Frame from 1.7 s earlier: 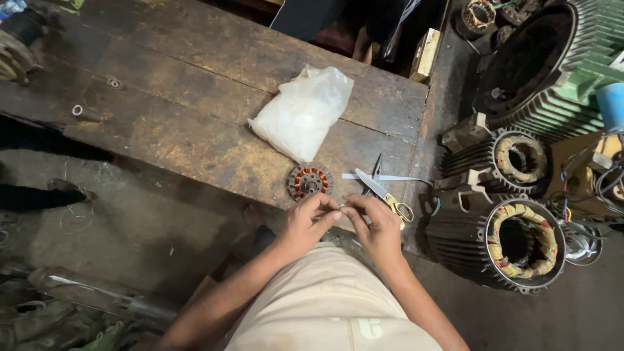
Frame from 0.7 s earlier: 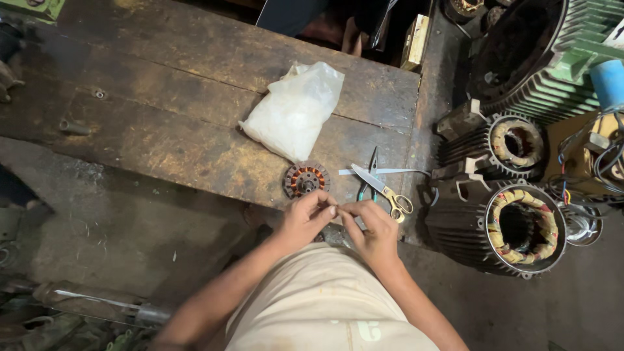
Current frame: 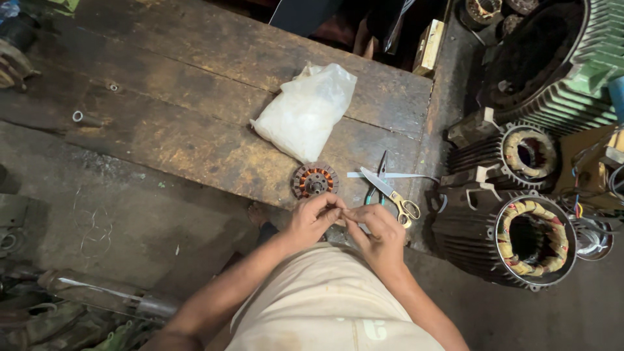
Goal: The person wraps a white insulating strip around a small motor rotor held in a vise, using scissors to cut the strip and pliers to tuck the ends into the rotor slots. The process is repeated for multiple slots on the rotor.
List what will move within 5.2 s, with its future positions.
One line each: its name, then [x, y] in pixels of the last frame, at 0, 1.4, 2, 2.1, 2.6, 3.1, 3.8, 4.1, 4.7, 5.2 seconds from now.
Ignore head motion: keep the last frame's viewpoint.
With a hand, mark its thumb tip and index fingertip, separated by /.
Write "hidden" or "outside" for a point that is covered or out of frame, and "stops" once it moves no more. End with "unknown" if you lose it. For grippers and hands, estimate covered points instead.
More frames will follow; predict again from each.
small copper-wound motor rotor: [315, 181] [326, 189] [321, 191] [321, 190] [322, 192] stops
small white insulation piece: [344, 214] [354, 195] [330, 190] [329, 190] [328, 190] [328, 190] [329, 191] [330, 194] [328, 189] [328, 187]
left hand: [340, 209]/[342, 208] [326, 189]/[322, 170] [323, 197]/[322, 178] [323, 195]/[321, 182] [318, 195]/[319, 186] [319, 195]/[321, 185] stops
right hand: [347, 220]/[351, 213] [358, 198]/[359, 193] [335, 194]/[336, 188] [335, 194]/[336, 189] [335, 198]/[334, 191] [335, 197]/[333, 190] [335, 199]/[335, 194] [341, 204]/[337, 197] [335, 197]/[335, 190] [338, 200]/[332, 192]

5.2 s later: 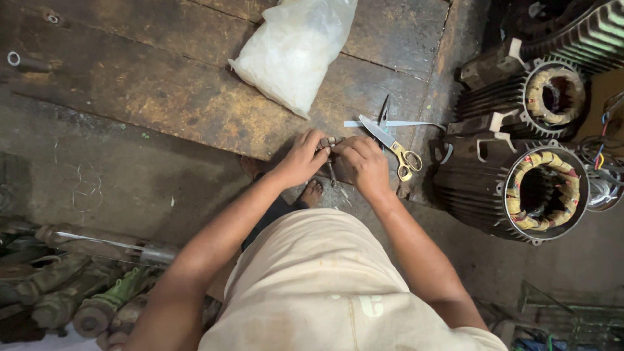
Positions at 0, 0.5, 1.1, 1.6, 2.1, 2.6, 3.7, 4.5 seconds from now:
small copper-wound motor rotor: [329, 147] [332, 146] [335, 148] [334, 147] [333, 149] [335, 149] [330, 165] [331, 148]
left hand: [326, 151]/[325, 138] [328, 151]/[325, 141] [326, 151]/[325, 137] [329, 151]/[328, 138] [328, 151]/[327, 137] [329, 149]/[328, 133] [325, 174]/[323, 157] [325, 153]/[325, 139]
right hand: [343, 157]/[337, 148] [342, 157]/[338, 149] [343, 156]/[339, 147] [343, 155]/[339, 149] [336, 153]/[339, 140] [336, 149]/[339, 138] [343, 168]/[346, 162] [340, 157]/[341, 150]

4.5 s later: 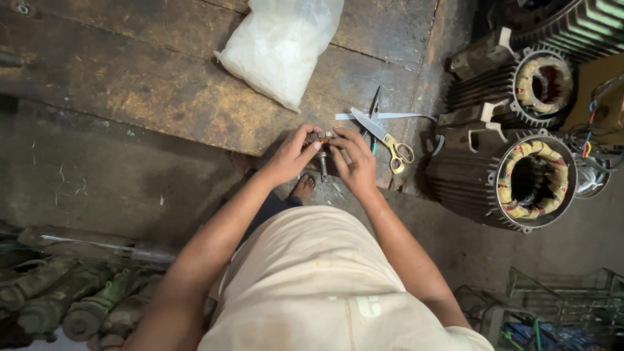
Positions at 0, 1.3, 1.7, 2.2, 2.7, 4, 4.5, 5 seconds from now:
gold-handled scissors: [386, 138] [393, 141] [390, 154] [361, 153] [359, 145] [376, 132] stops
long white insulating strip: [387, 115] [404, 116] [402, 117] [406, 116] [403, 118] [409, 131] stops
small white insulation piece: hidden hidden hidden hidden hidden [333, 190] [327, 192] [350, 182]
left hand: [317, 145]/[318, 131] [350, 108]/[351, 109] [353, 115]/[352, 108] [360, 107]/[359, 103] [354, 107]/[353, 99] [328, 190]/[330, 186] [319, 190]/[323, 186] [341, 190]/[341, 185]
right hand: [333, 149]/[334, 142] [406, 168]/[412, 158] [393, 177]/[391, 181] [359, 170]/[352, 183] [353, 161]/[346, 172] [344, 197]/[347, 189] [331, 207]/[339, 200] [355, 179]/[355, 175]

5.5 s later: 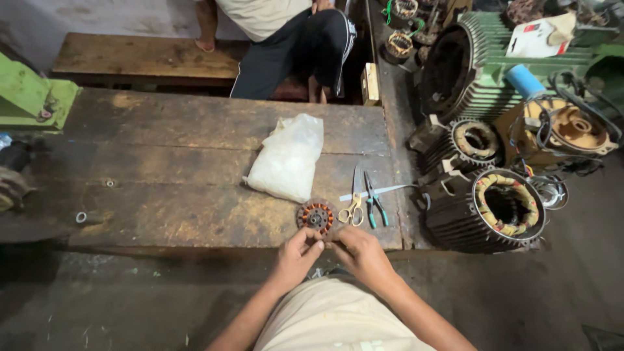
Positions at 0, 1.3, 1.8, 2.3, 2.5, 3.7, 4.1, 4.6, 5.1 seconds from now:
small copper-wound motor rotor: [316, 216] [308, 230] [300, 233] [305, 232] [306, 231] [308, 231] [307, 229] [306, 233] [312, 244]
small white insulation piece: [325, 241] [327, 220] [308, 226] [308, 231] [310, 230] [307, 227] [307, 227] [305, 228] [313, 239]
left hand: [321, 245]/[320, 243] [309, 230]/[308, 214] [300, 234]/[297, 223] [304, 234]/[301, 224] [304, 234]/[302, 224] [306, 232]/[303, 223] [305, 233]/[300, 220] [301, 234]/[297, 225] [309, 250]/[303, 237]
right hand: [331, 247]/[330, 239] [333, 222]/[332, 216] [315, 231]/[314, 225] [320, 237]/[315, 230] [324, 237]/[317, 231] [317, 233]/[312, 226] [314, 230]/[318, 220] [308, 233]/[313, 224] [316, 242]/[321, 231]

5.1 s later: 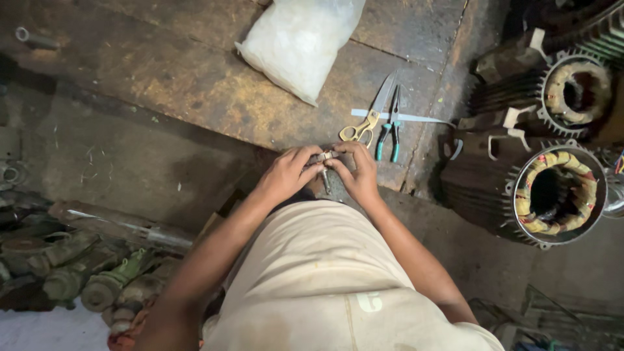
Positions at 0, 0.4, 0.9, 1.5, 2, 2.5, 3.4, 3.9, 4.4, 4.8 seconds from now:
small copper-wound motor rotor: [324, 159] [325, 159] [325, 142] [321, 144] [319, 141] [314, 142] [325, 129] stops
gold-handled scissors: [371, 115] [371, 115] [371, 115] [371, 115] [371, 115] [371, 115] [381, 115] [388, 148] [384, 162] [374, 163]
long white insulating strip: [403, 117] [403, 117] [403, 117] [403, 117] [403, 117] [403, 117] [403, 117] [418, 119] stops
left hand: [319, 167]/[316, 151] [317, 171]/[316, 152] [324, 148]/[321, 130] [320, 140]/[312, 121] [317, 153]/[315, 127] [311, 150]/[313, 134] [365, 114]/[365, 112] [369, 105]/[370, 102] [370, 107]/[371, 104] [370, 99]/[371, 93]
right hand: [330, 160]/[339, 149] [338, 164]/[347, 154] [337, 145]/[341, 139] [338, 157]/[340, 150] [332, 143]/[332, 132] [324, 151]/[324, 134] [361, 143]/[374, 134] [384, 163]/[381, 171] [378, 189]/[374, 193] [371, 178]/[364, 191]

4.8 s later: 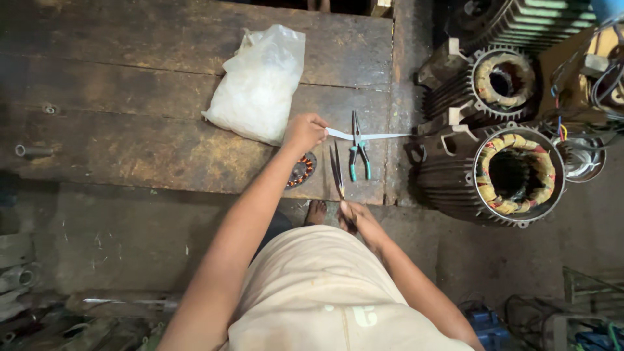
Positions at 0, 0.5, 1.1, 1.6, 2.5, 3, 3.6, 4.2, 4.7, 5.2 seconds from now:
gold-handled scissors: [341, 190] [327, 166] [341, 169] [300, 189] stops
small white insulation piece: hidden hidden [310, 129] [306, 198] [289, 212] [285, 216] [285, 217] [295, 207] [289, 203] [302, 185]
left hand: [326, 132]/[326, 126] [323, 130]/[324, 126] [309, 132]/[307, 126] [304, 198]/[307, 197] [287, 211]/[287, 206] [284, 213]/[283, 209] [284, 215]/[284, 212] [296, 212]/[296, 208] [288, 203]/[289, 198] [299, 185]/[301, 180]
right hand: [343, 205]/[341, 218] [325, 182]/[320, 195] [344, 189]/[352, 182] [311, 196]/[309, 194] [290, 221]/[293, 214] [288, 227]/[291, 220] [287, 227]/[291, 220] [301, 209]/[302, 201] [294, 209]/[294, 202] [301, 193]/[303, 184]

